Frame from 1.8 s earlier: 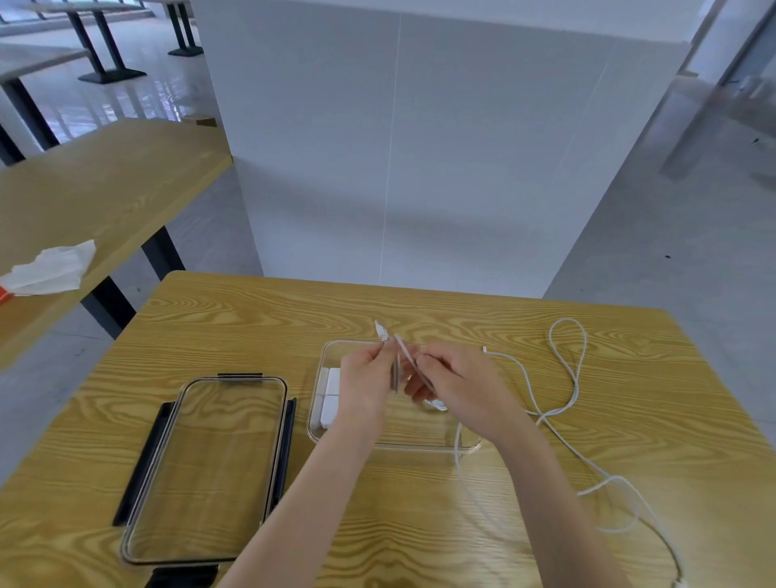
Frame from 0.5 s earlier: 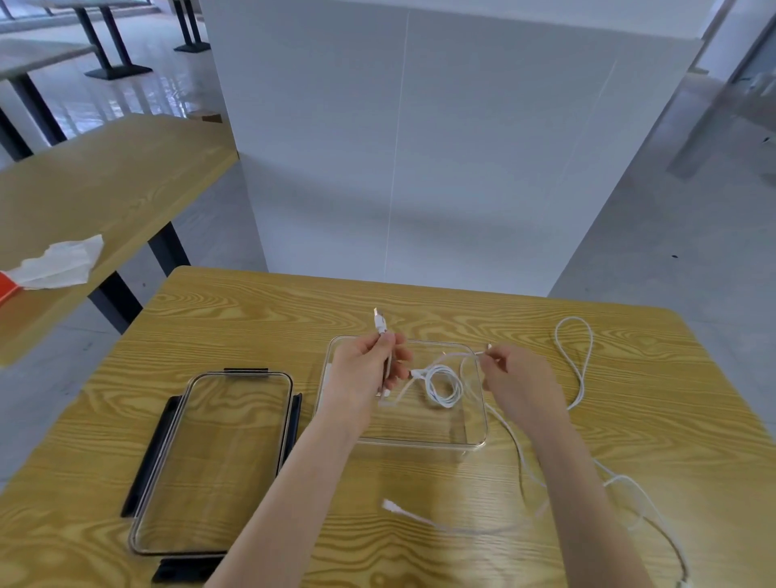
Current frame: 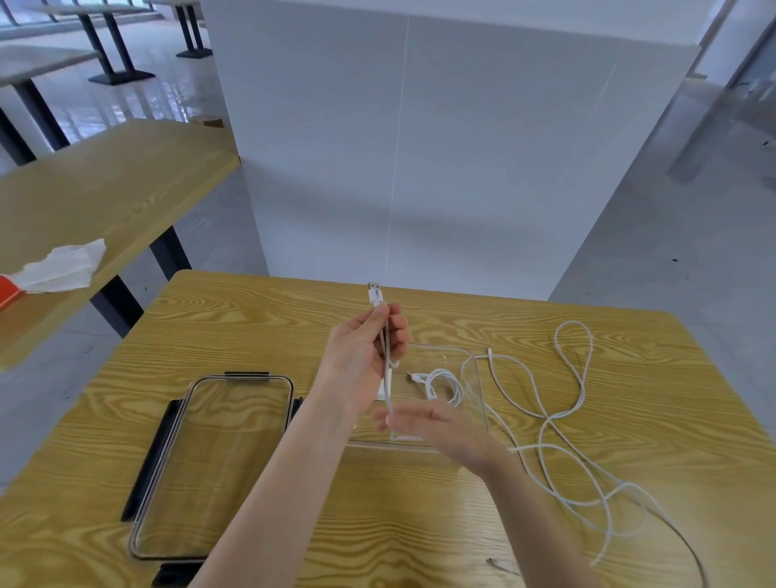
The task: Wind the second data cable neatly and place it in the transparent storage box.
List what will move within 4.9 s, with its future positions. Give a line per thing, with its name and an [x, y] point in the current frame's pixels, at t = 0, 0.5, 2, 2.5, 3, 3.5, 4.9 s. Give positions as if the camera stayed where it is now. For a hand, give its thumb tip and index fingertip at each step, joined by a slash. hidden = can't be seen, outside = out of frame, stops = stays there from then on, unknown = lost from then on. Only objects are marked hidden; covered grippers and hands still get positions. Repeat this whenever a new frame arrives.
white USB data cable: [388, 370] [406, 383] [433, 397] [400, 362] [395, 363] [411, 391] [423, 366]
left hand: [387, 306]/[405, 309] [420, 347]/[438, 360] [436, 369]/[457, 386] [397, 340]/[421, 349] [388, 332]/[415, 334] [421, 363]/[443, 380] [398, 332]/[427, 345]
right hand: [385, 414]/[369, 424] [420, 369]/[442, 386] [435, 356]/[441, 368] [398, 379]/[389, 401] [390, 407]/[407, 442] [425, 392]/[450, 402] [436, 377]/[434, 375]

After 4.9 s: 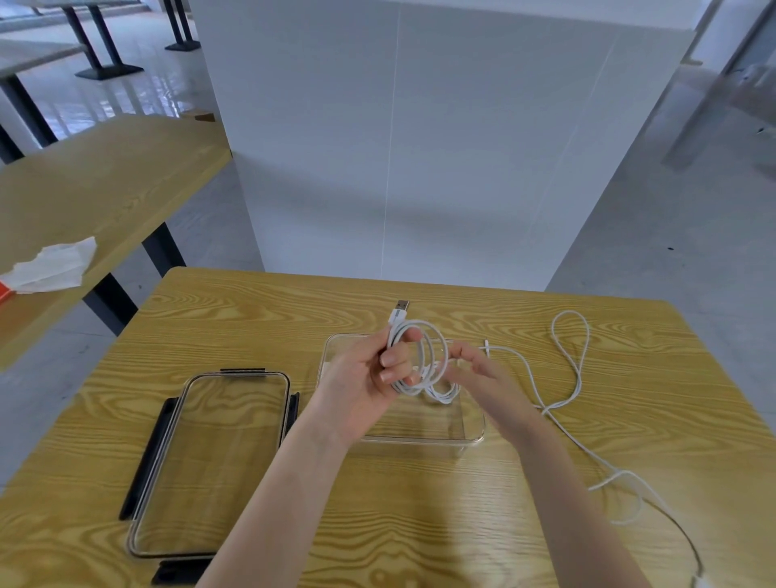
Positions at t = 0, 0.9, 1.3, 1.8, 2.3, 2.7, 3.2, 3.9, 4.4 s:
white USB data cable: [418, 359] [411, 364] [407, 373] [415, 382] [424, 366] [416, 383] [418, 391] [410, 402] [421, 401]
left hand: [392, 326]/[421, 338] [384, 343]/[399, 347] [383, 346]/[405, 360] [398, 350]/[416, 373] [400, 335]/[419, 358] [402, 341]/[419, 370] [402, 354]/[419, 382] [396, 367]/[410, 393] [412, 362]/[417, 391]
right hand: [432, 370]/[430, 368] [412, 390]/[405, 373] [429, 361]/[409, 348] [416, 349]/[411, 351] [513, 316]/[518, 323] [436, 375]/[428, 382] [423, 386]/[411, 384] [401, 376]/[401, 375] [459, 337]/[462, 339]

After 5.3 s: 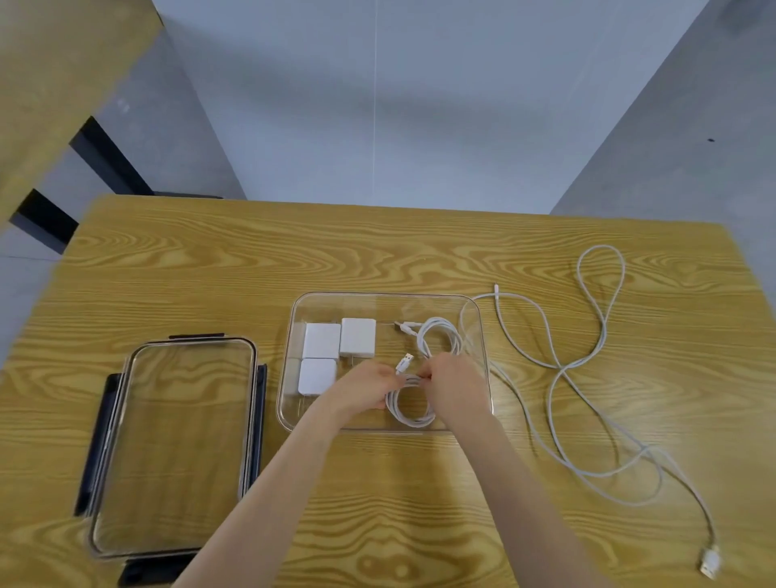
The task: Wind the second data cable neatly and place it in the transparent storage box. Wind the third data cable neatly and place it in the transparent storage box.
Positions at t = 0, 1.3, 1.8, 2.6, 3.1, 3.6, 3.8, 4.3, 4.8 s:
white USB data cable: [411, 401] [448, 427] stops
long white USB data cable: [564, 369] [564, 369] [553, 368] [652, 372] [606, 371] [591, 347] [579, 333] [540, 347] [546, 392]
left hand: [406, 379]/[406, 396] [581, 391]/[580, 376] [640, 465]/[600, 436] [728, 306]/[761, 351] [584, 329]/[591, 337] [534, 321]/[570, 359] [524, 268]/[569, 307] [476, 181]/[525, 208] [501, 271]/[519, 320]
right hand: [430, 377]/[422, 386] [678, 413]/[671, 399] [663, 466]/[639, 451] [686, 383]/[676, 379] [560, 374]/[537, 392] [508, 422]/[507, 371] [530, 379]/[522, 400] [493, 365]/[475, 365] [591, 336]/[586, 361]

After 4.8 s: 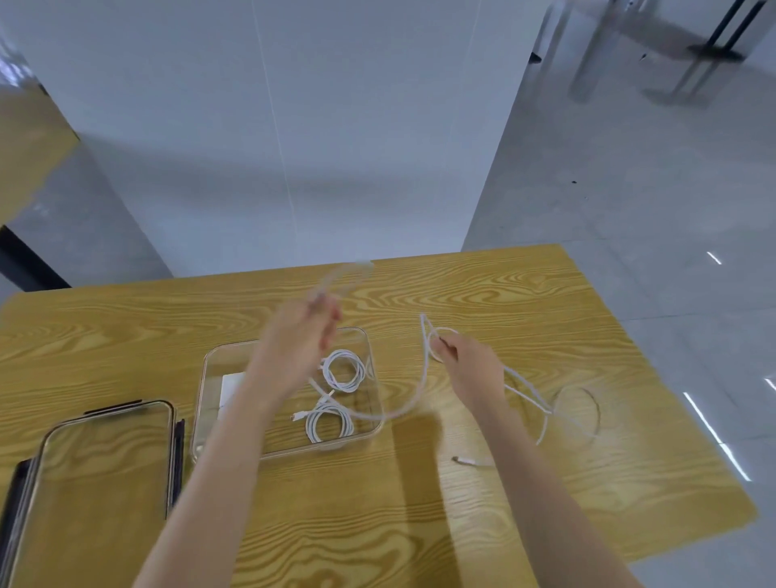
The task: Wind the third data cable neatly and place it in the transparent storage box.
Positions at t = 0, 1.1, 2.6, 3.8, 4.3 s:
long white USB data cable: [418, 388] [366, 354] [376, 426] [336, 333] [268, 323]
left hand: [326, 292]/[339, 322] [239, 284]/[258, 288] [278, 291]/[299, 312] [303, 323]/[303, 335] [193, 330]/[185, 338]
right hand: [438, 336]/[442, 357] [422, 379]/[424, 400] [451, 336]/[455, 362] [468, 372]/[441, 318] [531, 363]/[532, 347]

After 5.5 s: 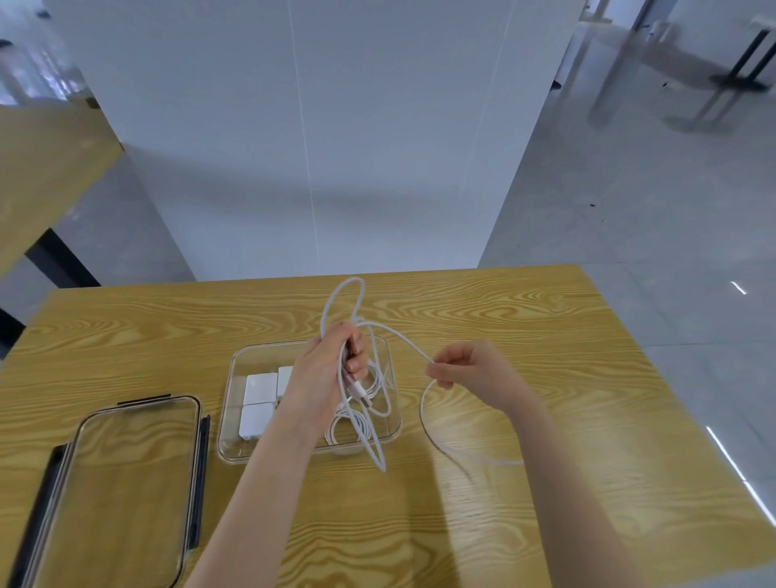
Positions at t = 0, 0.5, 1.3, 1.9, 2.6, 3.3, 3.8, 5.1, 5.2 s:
long white USB data cable: [370, 370] [461, 417] [451, 391] [459, 454] [505, 419] [401, 422] [387, 408] [365, 410] [362, 410]
left hand: [359, 327]/[355, 346] [390, 332]/[415, 343] [423, 339]/[443, 349] [340, 339]/[365, 321] [452, 421]/[466, 397] [357, 308]/[381, 314] [317, 326]/[368, 345] [309, 349]/[327, 353] [301, 346]/[302, 356]
right hand: [425, 369]/[430, 380] [585, 387]/[572, 388] [429, 311]/[424, 279] [569, 357]/[557, 365] [524, 276]/[508, 267] [379, 421]/[372, 446] [348, 408]/[392, 428] [325, 395]/[298, 369] [330, 396]/[317, 391]

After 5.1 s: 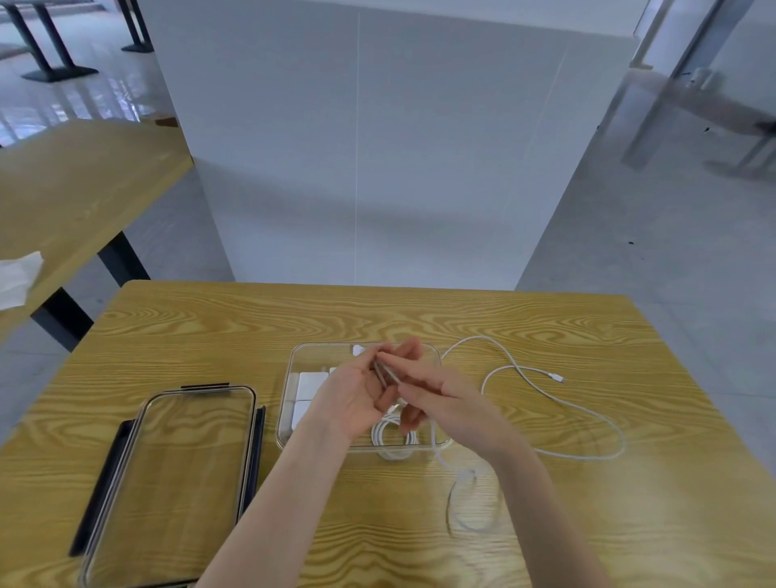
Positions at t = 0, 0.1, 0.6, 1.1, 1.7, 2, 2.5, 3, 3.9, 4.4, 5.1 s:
long white USB data cable: [434, 406] [432, 406] [421, 408] [431, 401] [399, 387] [393, 383] [389, 404] [428, 396] [402, 486] [370, 404] [392, 368]
left hand: [379, 344]/[399, 348] [373, 341]/[378, 347] [383, 313]/[385, 336] [379, 324]/[390, 340] [404, 355]/[425, 367] [384, 335]/[415, 337] [342, 310]/[372, 306] [283, 295]/[315, 286] [324, 302]/[357, 304] [372, 313]/[404, 318] [408, 325]/[426, 356]
right hand: [398, 387]/[374, 360] [402, 389]/[389, 384] [401, 413]/[428, 464] [420, 402]/[443, 426] [418, 360]/[404, 383] [386, 412]/[387, 445] [419, 442]/[409, 417] [505, 399]/[507, 433] [545, 405]/[534, 423] [385, 380]/[360, 402] [397, 360]/[417, 371]

